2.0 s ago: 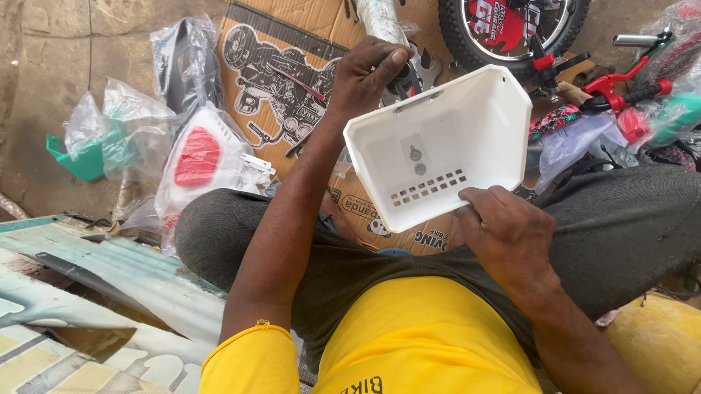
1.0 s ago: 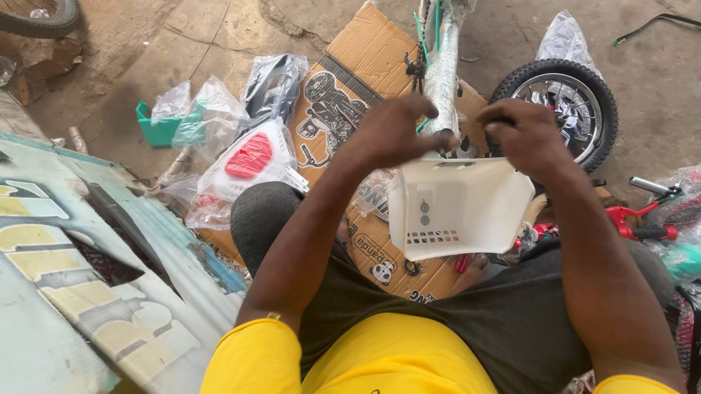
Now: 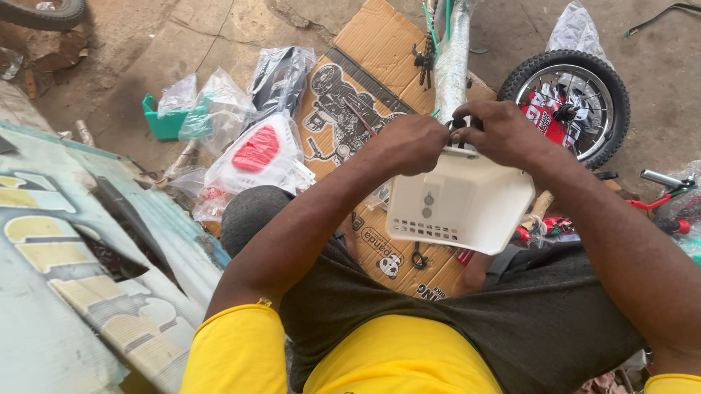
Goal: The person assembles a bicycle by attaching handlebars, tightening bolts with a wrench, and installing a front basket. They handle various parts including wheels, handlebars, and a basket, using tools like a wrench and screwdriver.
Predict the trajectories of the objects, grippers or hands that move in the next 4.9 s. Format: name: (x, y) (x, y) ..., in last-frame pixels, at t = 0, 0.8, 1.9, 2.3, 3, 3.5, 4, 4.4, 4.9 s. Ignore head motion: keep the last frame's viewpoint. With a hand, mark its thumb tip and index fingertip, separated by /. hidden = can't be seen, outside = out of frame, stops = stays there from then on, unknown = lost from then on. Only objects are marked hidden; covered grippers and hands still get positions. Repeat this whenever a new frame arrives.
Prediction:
left hand: (428, 149)/(429, 153) (442, 170)/(438, 135) (458, 141)/(449, 100) (458, 141)/(449, 103) (448, 142)/(445, 109) (453, 139)/(449, 106) stops
right hand: (457, 138)/(457, 118) (471, 133)/(463, 114) (459, 135)/(447, 117) (454, 134)/(458, 118) (456, 140)/(462, 119) (458, 136)/(450, 120) stops

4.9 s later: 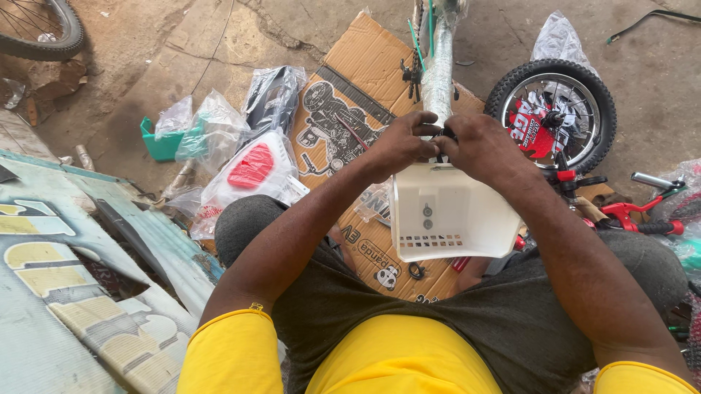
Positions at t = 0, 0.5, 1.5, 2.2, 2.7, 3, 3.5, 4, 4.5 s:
right hand: (442, 146)/(446, 133) (449, 150)/(429, 139) (440, 143)/(439, 129) (439, 143)/(439, 128) (438, 141)/(446, 130) (440, 140)/(441, 128) (441, 143)/(438, 124) (440, 142)/(439, 128) (439, 135)/(448, 125)

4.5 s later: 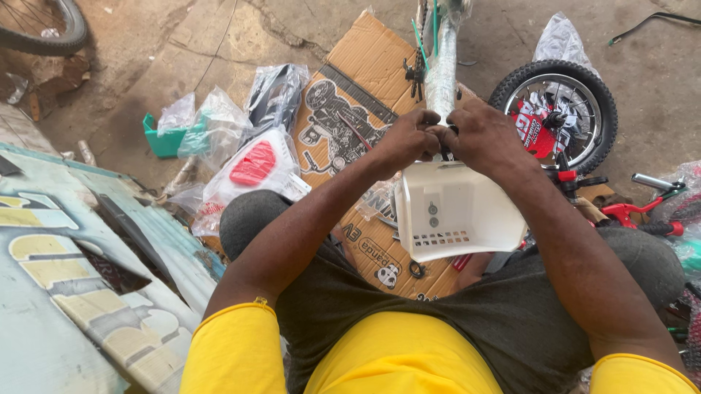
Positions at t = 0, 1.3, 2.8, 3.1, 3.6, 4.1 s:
white plastic bicycle basket: (459, 210) (493, 180) stops
left hand: (437, 147)/(438, 121) (443, 151)/(443, 130) (452, 159)/(449, 131) stops
right hand: (441, 134)/(449, 123) (448, 146)/(448, 131) (444, 144)/(458, 139) (442, 141)/(467, 139) (457, 143)/(438, 133) (442, 145)/(451, 132)

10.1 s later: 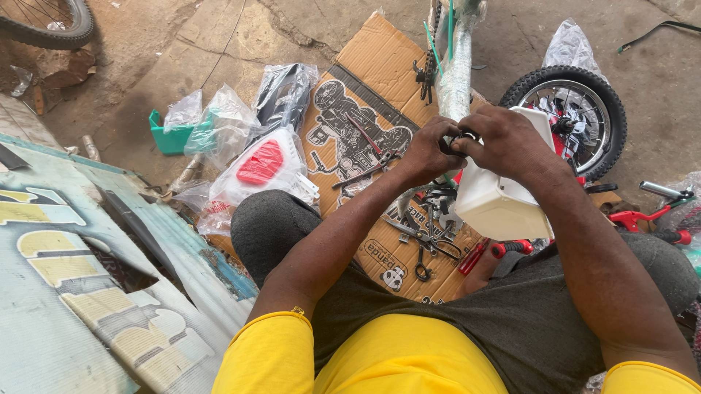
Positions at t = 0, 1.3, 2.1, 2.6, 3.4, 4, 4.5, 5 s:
black headset locknut: (451, 143) (452, 142) (451, 142) (452, 143) (453, 141) (453, 144) (459, 145) (471, 144)
right hand: (458, 147)/(463, 132) (459, 153)/(457, 133) (460, 150)/(459, 132) (462, 154)/(454, 134) (458, 151)/(462, 131) (460, 152)/(461, 135) (469, 155)/(454, 128) (473, 157)/(465, 126)

